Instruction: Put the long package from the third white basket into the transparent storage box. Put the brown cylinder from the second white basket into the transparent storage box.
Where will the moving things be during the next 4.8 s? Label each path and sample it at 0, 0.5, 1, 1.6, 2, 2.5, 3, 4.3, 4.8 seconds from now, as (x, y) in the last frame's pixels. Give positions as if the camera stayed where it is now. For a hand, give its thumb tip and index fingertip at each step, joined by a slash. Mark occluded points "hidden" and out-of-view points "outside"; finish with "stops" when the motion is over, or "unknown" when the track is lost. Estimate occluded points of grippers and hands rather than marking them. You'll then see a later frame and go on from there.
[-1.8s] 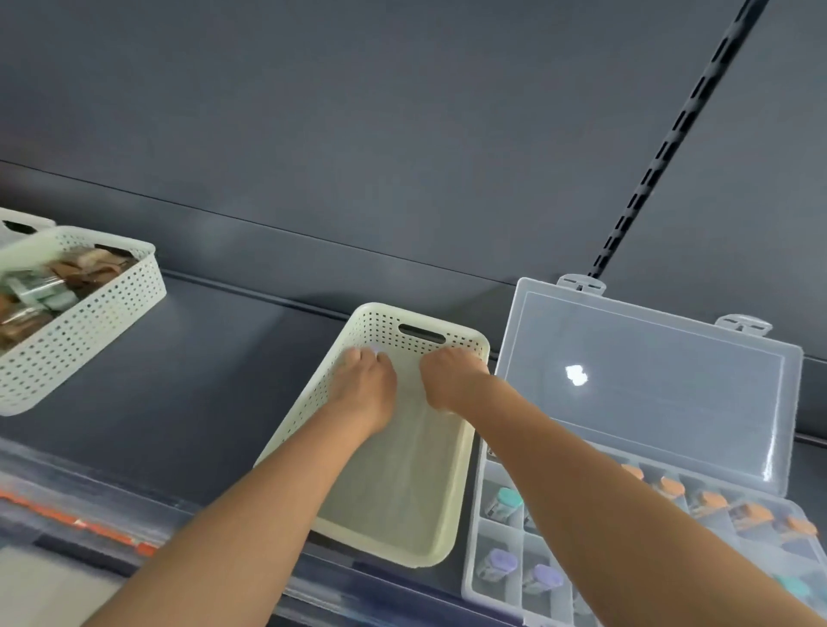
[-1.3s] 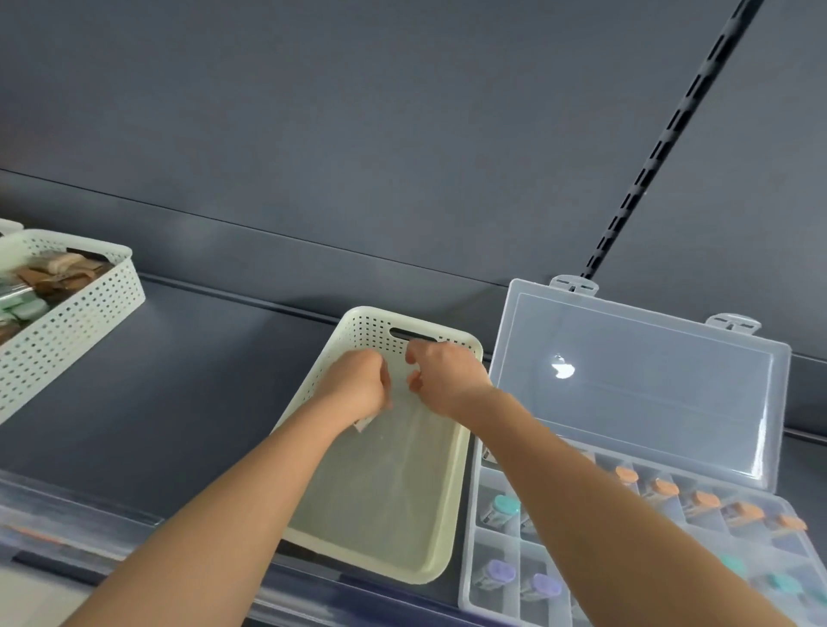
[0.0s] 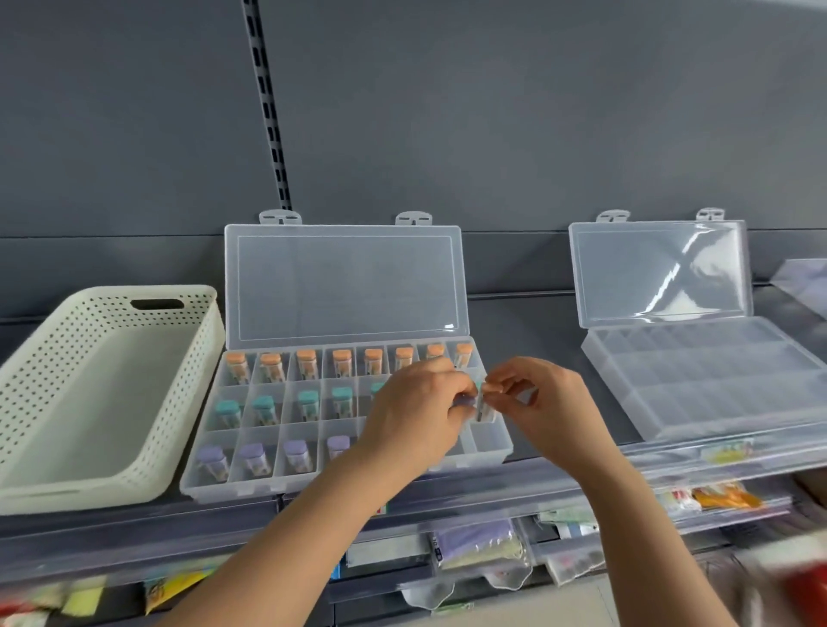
long clear package with purple cap: (464, 402) (467, 430) (465, 433) (456, 436) stops
long clear package with orange cap: (485, 402) (487, 424) (486, 434) (488, 434) hidden hidden hidden hidden hidden
left hand: (476, 396)/(477, 385) (474, 413)/(473, 406) (472, 420)/(470, 410) (469, 419)/(455, 398) (308, 388)/(313, 372) outside outside outside outside
right hand: (485, 393)/(486, 385) (483, 411)/(483, 404) (482, 423)/(483, 417) (475, 424)/(474, 399) (357, 383)/(353, 360) outside outside outside outside

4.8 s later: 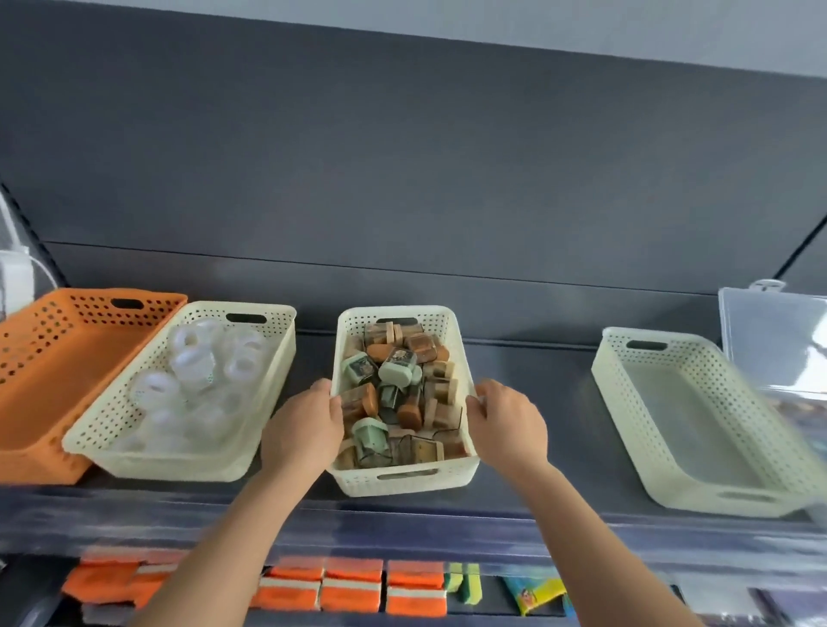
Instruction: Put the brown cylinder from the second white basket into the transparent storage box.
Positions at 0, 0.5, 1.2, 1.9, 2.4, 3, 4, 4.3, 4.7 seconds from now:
white basket of brown and green cylinders: (401, 401) (553, 388) outside outside outside outside outside outside outside
green cylinder: (358, 368) (524, 345) outside outside outside outside outside outside outside
green cylinder: (399, 371) (571, 356) outside outside outside outside outside outside outside
green cylinder: (389, 397) (550, 386) outside outside outside outside outside outside outside
green cylinder: (371, 440) (529, 427) outside outside outside outside outside outside outside
brown cylinder: (360, 402) (522, 383) outside outside outside outside outside stops
left hand: (332, 387)/(328, 394) (487, 358)/(483, 363) outside outside outside outside outside outside outside
right hand: (479, 394)/(485, 415) (672, 403)/(663, 395) outside outside outside outside outside outside outside

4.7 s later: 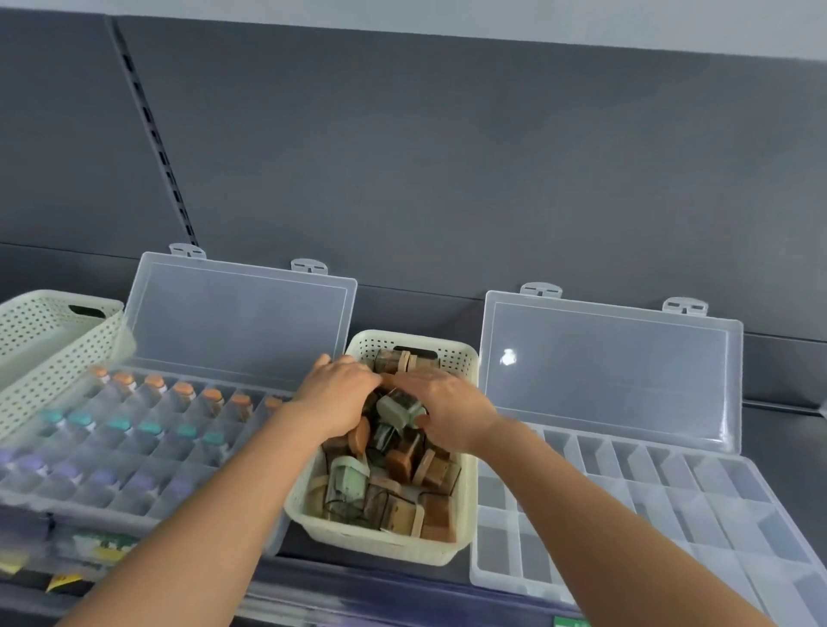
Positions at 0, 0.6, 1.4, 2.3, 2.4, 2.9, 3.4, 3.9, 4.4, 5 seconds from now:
green cylinder: (375, 383) (396, 359) (499, 422) (496, 439) stops
green cylinder: (399, 407) (443, 352) (542, 430) (533, 442) stops
green cylinder: (381, 437) (381, 437) (381, 437) (381, 437) (381, 437) (381, 437) (385, 422) (423, 367) (517, 358) (567, 432)
green cylinder: hidden (410, 411) (410, 411) (410, 411) (410, 411) (416, 412) (403, 413) (455, 371) (555, 383) (609, 440)
left hand: (350, 390)/(383, 378) (407, 374)/(408, 332) (510, 437)/(509, 398) (505, 433)/(494, 416) (503, 431)/(492, 415) (395, 407)/(377, 407) (390, 431)/(370, 433) (425, 361)/(421, 338) (519, 357)/(532, 334) (574, 441)/(569, 403)
right hand: (418, 415)/(386, 373) (437, 362)/(443, 333) (528, 441)/(526, 401) (516, 443)/(513, 414) (516, 444)/(512, 414) (422, 415)/(409, 390) (418, 406)/(401, 385) (450, 372)/(453, 358) (536, 400)/(543, 368) (595, 449)/(604, 419)

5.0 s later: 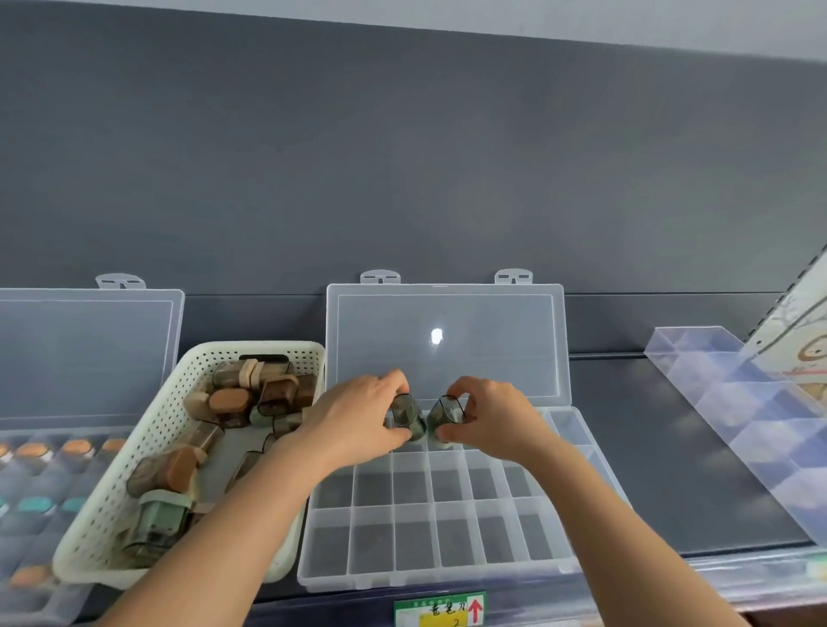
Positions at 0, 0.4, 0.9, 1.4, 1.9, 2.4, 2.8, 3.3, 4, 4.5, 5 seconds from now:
green cylinder: (406, 416) (407, 426) (408, 432) stops
green cylinder: (159, 522) (159, 522) (159, 522) (159, 522) (159, 522) (173, 485) (175, 439) (177, 439) (183, 433) stops
left hand: (412, 424)/(408, 387) (410, 431)/(417, 400) (411, 435)/(418, 402) (410, 421)/(413, 388) (183, 496)/(195, 471) (192, 500)/(196, 460) (198, 448)/(175, 416) (195, 436)/(185, 402) (202, 430)/(194, 398) stops
right hand: (433, 428)/(444, 396) (433, 437)/(451, 414) (428, 438)/(441, 409) (412, 425)/(426, 395) (241, 495)/(237, 482) (287, 431)/(283, 419) (264, 463)/(273, 442) (300, 389)/(269, 389) (268, 389)/(268, 391) (275, 378)/(271, 376) (259, 405)/(264, 374)

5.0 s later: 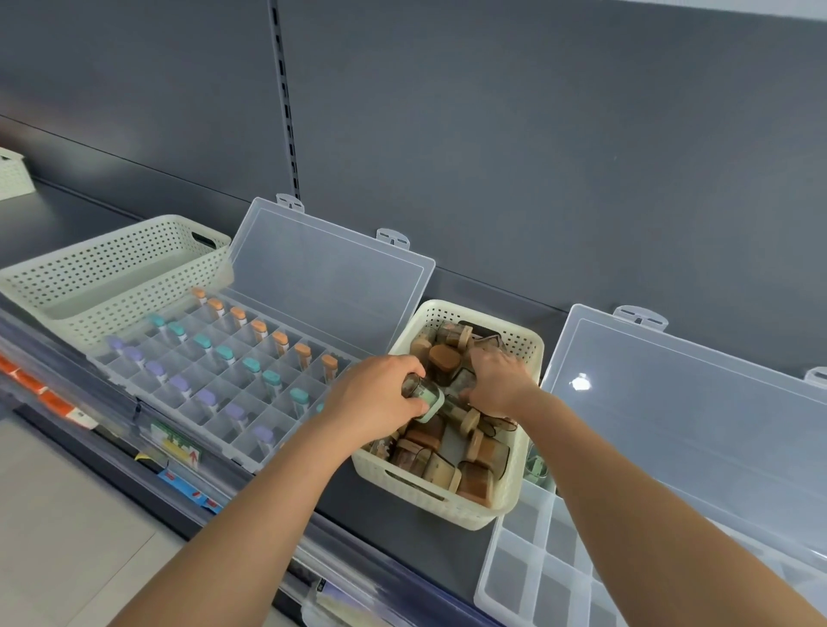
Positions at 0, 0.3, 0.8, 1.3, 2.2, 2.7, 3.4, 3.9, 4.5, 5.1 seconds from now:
green cylinder: (421, 394) (423, 393) (428, 381) (493, 353) (745, 530) (718, 542) (721, 551) (719, 550) (716, 548) hidden
green cylinder: (461, 384) (462, 385) (463, 385) (524, 356) (772, 544) (748, 566) (740, 562) (747, 564) (757, 566) (757, 566)
brown cylinder: (453, 412) (453, 412) (453, 412) (453, 412) (453, 412) (453, 412) (453, 412) (453, 412) (462, 382) (470, 355)
brown cylinder: (498, 416) (498, 416) (498, 416) (498, 416) (498, 416) (498, 416) (498, 416) hidden hidden (494, 361)
left hand: (430, 396)/(428, 364) (429, 395)/(431, 360) (423, 395)/(438, 352) (491, 367)/(495, 322) (760, 558)/(739, 504) (743, 584)/(708, 518) (727, 557)/(720, 527) (592, 436)/(585, 417) (404, 391)/(418, 392) (479, 381)/(468, 329)
right hand: (461, 389)/(470, 361) (481, 393)/(454, 357) (477, 389)/(458, 356) (529, 380)/(528, 335) (778, 562)/(789, 516) (746, 589)/(753, 541) (749, 576)/(746, 534) (598, 435)/(597, 418) (471, 416)/(464, 389) (500, 359)/(494, 350)

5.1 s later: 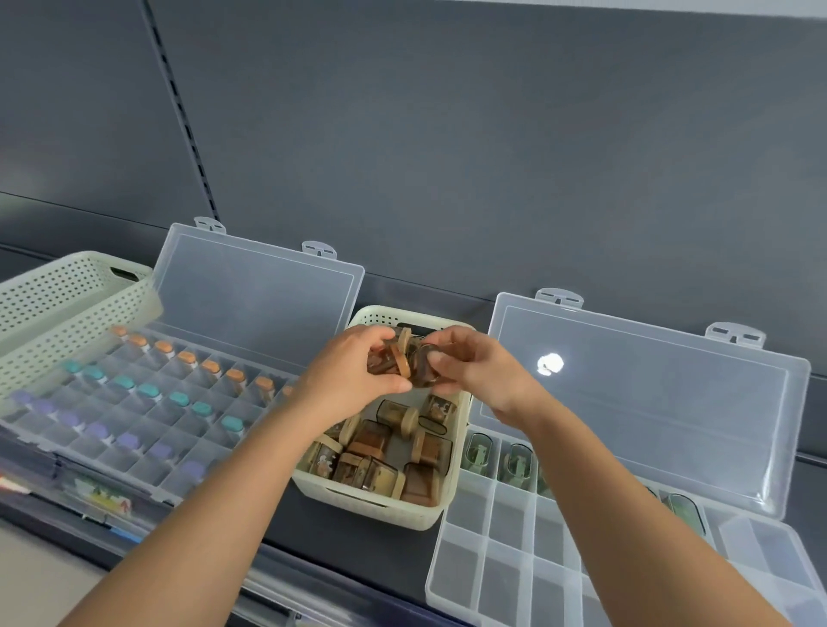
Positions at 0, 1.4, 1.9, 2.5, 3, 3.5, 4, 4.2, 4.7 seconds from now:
brown cylinder: (389, 358) (756, 521) (744, 528) (731, 534) (731, 535) (735, 533) (735, 533) (735, 533) hidden
brown cylinder: (419, 361) (810, 539) (785, 540) (764, 545) (767, 548) (779, 550) (779, 550) (779, 550) hidden
left hand: (412, 382)/(398, 332) (770, 539)/(772, 479) (761, 542)/(760, 486) (749, 539)/(743, 513) (761, 535)/(746, 492) (506, 406)/(509, 383) (381, 391)/(387, 355) (392, 387)/(393, 356) (397, 364)/(387, 347)
right hand: (429, 357)/(423, 349) (814, 565)/(817, 539) (805, 561)/(798, 532) (773, 554)/(766, 518) (759, 529)/(760, 488) (533, 423)/(529, 398) (430, 379)/(435, 371) (445, 371)/(439, 366) (432, 379)/(428, 352)

